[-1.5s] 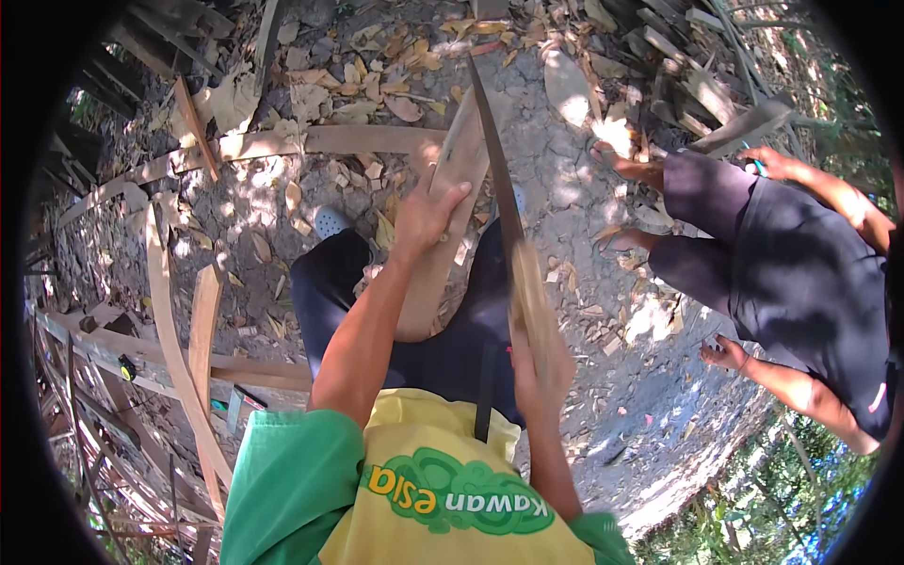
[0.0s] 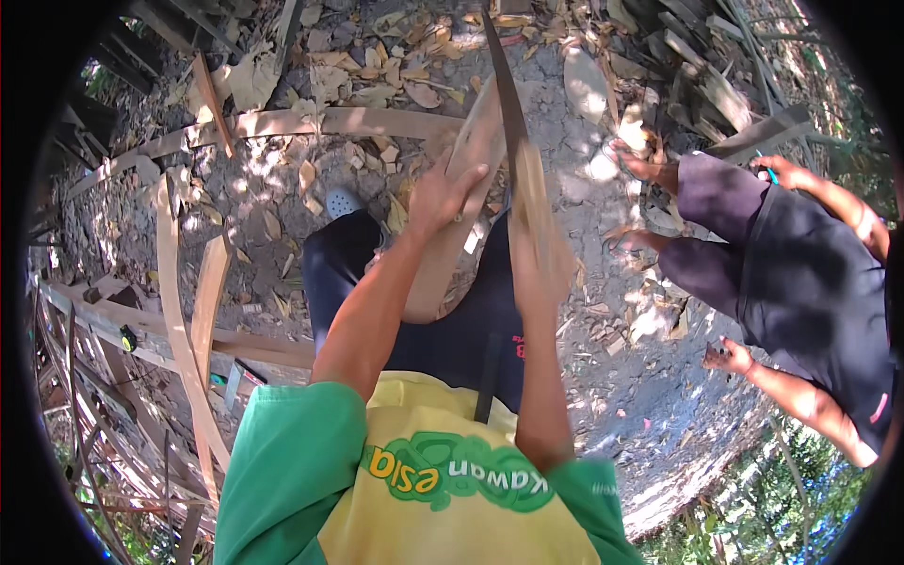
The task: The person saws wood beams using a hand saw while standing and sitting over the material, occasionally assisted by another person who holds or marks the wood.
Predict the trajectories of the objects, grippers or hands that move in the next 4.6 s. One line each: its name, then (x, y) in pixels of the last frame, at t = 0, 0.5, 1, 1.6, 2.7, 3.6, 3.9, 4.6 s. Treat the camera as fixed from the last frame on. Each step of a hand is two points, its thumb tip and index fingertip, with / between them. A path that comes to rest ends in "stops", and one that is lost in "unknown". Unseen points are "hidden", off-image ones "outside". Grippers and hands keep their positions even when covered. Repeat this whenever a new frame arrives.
hand saw with wooden handle: (521, 147) (516, 127) (519, 113) (525, 234) (540, 268) (532, 227) (533, 52) (520, 204)
wide light wooden plank: (459, 202) (459, 200) (462, 198) (459, 198) (467, 193) (460, 200) (481, 195) (449, 197)
right hand: (526, 238)/(532, 216) (524, 215)/(534, 195) (522, 191)/(532, 167) (519, 309)/(535, 276) (530, 326)/(546, 308) (528, 300)/(541, 275) (533, 137)/(537, 133) (521, 264)/(535, 243)

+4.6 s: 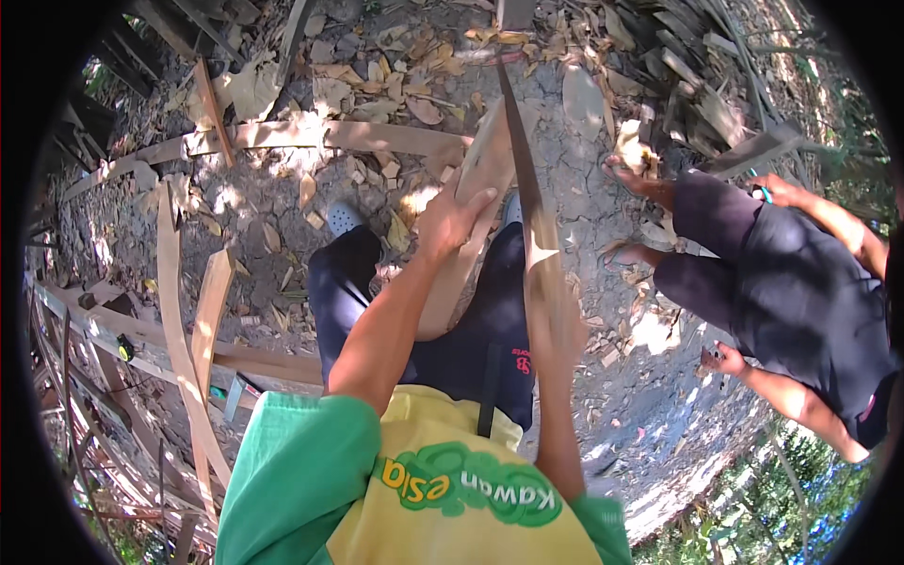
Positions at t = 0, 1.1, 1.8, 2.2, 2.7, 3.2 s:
hand saw with wooden handle: (537, 230) (556, 297) (550, 132) (556, 287) (556, 291) (562, 297)
wide light wooden plank: (466, 219) (484, 214) (493, 218) (483, 217) (486, 216) (490, 214)
right hand: (537, 287)/(549, 267) (542, 355)/(557, 330) (541, 224)/(554, 217) (550, 334)/(560, 314) (545, 344)/(561, 318) (550, 373)/(566, 349)

